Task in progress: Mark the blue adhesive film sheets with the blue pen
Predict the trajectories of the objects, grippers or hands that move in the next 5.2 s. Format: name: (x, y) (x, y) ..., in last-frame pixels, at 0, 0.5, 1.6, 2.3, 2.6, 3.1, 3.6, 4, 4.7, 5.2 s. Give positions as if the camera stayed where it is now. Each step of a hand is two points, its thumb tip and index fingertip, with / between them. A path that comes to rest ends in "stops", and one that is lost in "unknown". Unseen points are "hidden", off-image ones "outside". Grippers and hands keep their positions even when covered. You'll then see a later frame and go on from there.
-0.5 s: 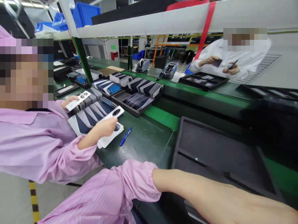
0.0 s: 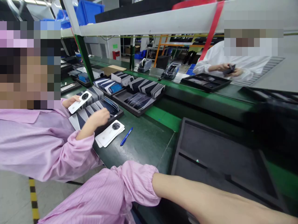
stack of phone back covers with blue film: hidden outside (261, 194) (269, 194) (276, 196) (251, 175) (276, 187) (289, 186) (246, 179) (250, 179)

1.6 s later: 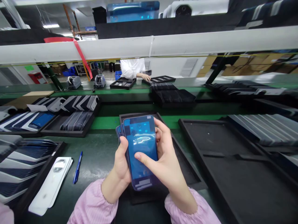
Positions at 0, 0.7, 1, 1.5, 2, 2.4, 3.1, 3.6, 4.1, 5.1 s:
stack of phone back covers with blue film: (140, 151) (140, 150) (143, 148) (135, 143) (144, 142) (146, 138) (134, 147) (136, 146) (138, 148) (144, 141)
left hand: (125, 134)/(151, 134) (140, 144)/(144, 144) (137, 139)/(143, 139) (134, 134)/(142, 129) (138, 137)/(139, 130) (130, 132)/(138, 128) (121, 128)/(147, 133) (120, 128)/(139, 131) (122, 124)/(138, 127) (123, 124)/(130, 124)
right hand: (134, 152)/(152, 121) (135, 148)/(153, 124) (143, 143)/(156, 129) (167, 132)/(176, 122) (148, 146)/(154, 131) (158, 134)/(162, 127) (171, 133)/(167, 128) (159, 138)/(161, 129) (155, 137)/(152, 125) (149, 140)/(151, 128)

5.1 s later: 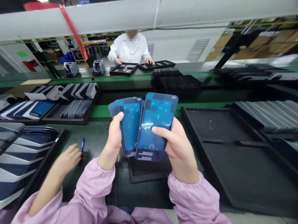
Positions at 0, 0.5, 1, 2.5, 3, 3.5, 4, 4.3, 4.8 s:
stack of phone back covers with blue film: (144, 127) (139, 120) (127, 124) (134, 135) (128, 135) (139, 130) (142, 127) (138, 125) (128, 124)
left hand: (123, 110)/(130, 110) (133, 113)/(132, 111) (110, 105)/(133, 107) (103, 111)/(141, 112) (113, 121)/(137, 118) (122, 112)/(129, 111) (131, 113)/(131, 112) (131, 113)/(133, 112) (105, 103)/(135, 110)
right hand: (150, 125)/(152, 113) (140, 121)/(154, 103) (163, 112)/(152, 104) (148, 145)/(168, 137) (174, 123)/(173, 114) (150, 127)/(153, 112) (153, 121)/(156, 108) (143, 124)/(146, 113) (174, 111)/(176, 104)

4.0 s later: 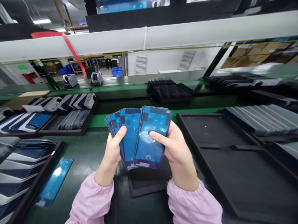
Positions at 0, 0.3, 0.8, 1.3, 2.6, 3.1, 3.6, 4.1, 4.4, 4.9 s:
stack of phone back covers with blue film: (139, 137) (135, 135) (125, 134) (121, 134) (120, 138) (120, 136) (139, 141) (140, 141) (142, 138) (143, 134)
left hand: (127, 124)/(127, 123) (127, 124)/(130, 122) (102, 116)/(131, 120) (103, 112)/(129, 118) (103, 119)/(129, 119) (104, 118)/(126, 115) (103, 119)/(126, 118) (106, 117)/(128, 121) (117, 117)/(122, 120) (99, 116)/(121, 115)
right hand: (148, 131)/(151, 119) (139, 135)/(141, 123) (167, 121)/(169, 114) (151, 133)/(149, 122) (160, 124)/(152, 115) (161, 127)/(152, 118) (148, 135)/(141, 122) (148, 135)/(140, 121) (151, 135)/(147, 123) (158, 124)/(156, 118)

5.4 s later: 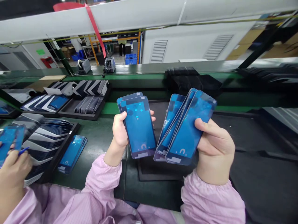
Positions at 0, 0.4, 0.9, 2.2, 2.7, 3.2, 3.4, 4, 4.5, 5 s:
stack of phone back covers with blue film: (177, 128) (165, 130) (157, 125) (185, 142) (172, 150) (163, 141) (158, 132) (137, 110) (134, 115) (133, 116)
left hand: (128, 109)/(147, 108) (140, 108)/(142, 104) (145, 111)/(144, 105) (195, 174)/(178, 126) (177, 166)/(181, 140) (165, 166)/(158, 119) (163, 157)/(157, 120) (139, 111)/(146, 102) (138, 124)/(148, 109) (145, 120)/(141, 109)
right hand: (193, 118)/(181, 107) (180, 123)/(173, 112) (168, 118)/(165, 104) (167, 152)/(177, 146) unknown

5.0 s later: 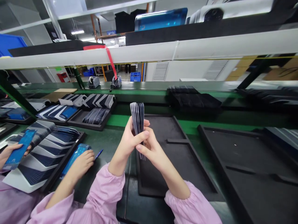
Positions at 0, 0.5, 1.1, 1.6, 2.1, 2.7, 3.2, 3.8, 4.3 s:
stack of phone back covers with blue film: (138, 128) (143, 132) (144, 134) (143, 133) (139, 132) (137, 132) (139, 146) (158, 158) (156, 158)
left hand: (148, 131)/(145, 122) (152, 152)/(142, 117) (151, 154)/(145, 122) (150, 144)/(147, 123) (146, 138)/(149, 125) (146, 137)/(148, 125) (156, 171)/(146, 121) (157, 163)/(158, 130) (156, 166)/(155, 133)
right hand: (135, 145)/(139, 130) (136, 156)/(137, 134) (135, 161)/(136, 133) (137, 162)/(137, 131) (130, 163)/(138, 133) (133, 168)/(136, 131) (138, 161)/(138, 126) (140, 154)/(138, 126) (141, 152)/(138, 129)

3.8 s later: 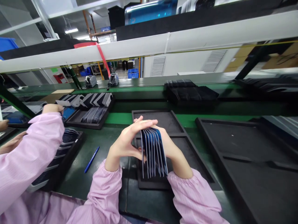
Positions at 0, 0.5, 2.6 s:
stack of phone back covers with blue film: (153, 152) (151, 153) (132, 135)
left hand: (152, 157)/(151, 125) (150, 160)/(149, 128) (145, 137)/(130, 108)
right hand: (136, 149)/(133, 122) (137, 148)/(133, 125) (139, 154)/(128, 138)

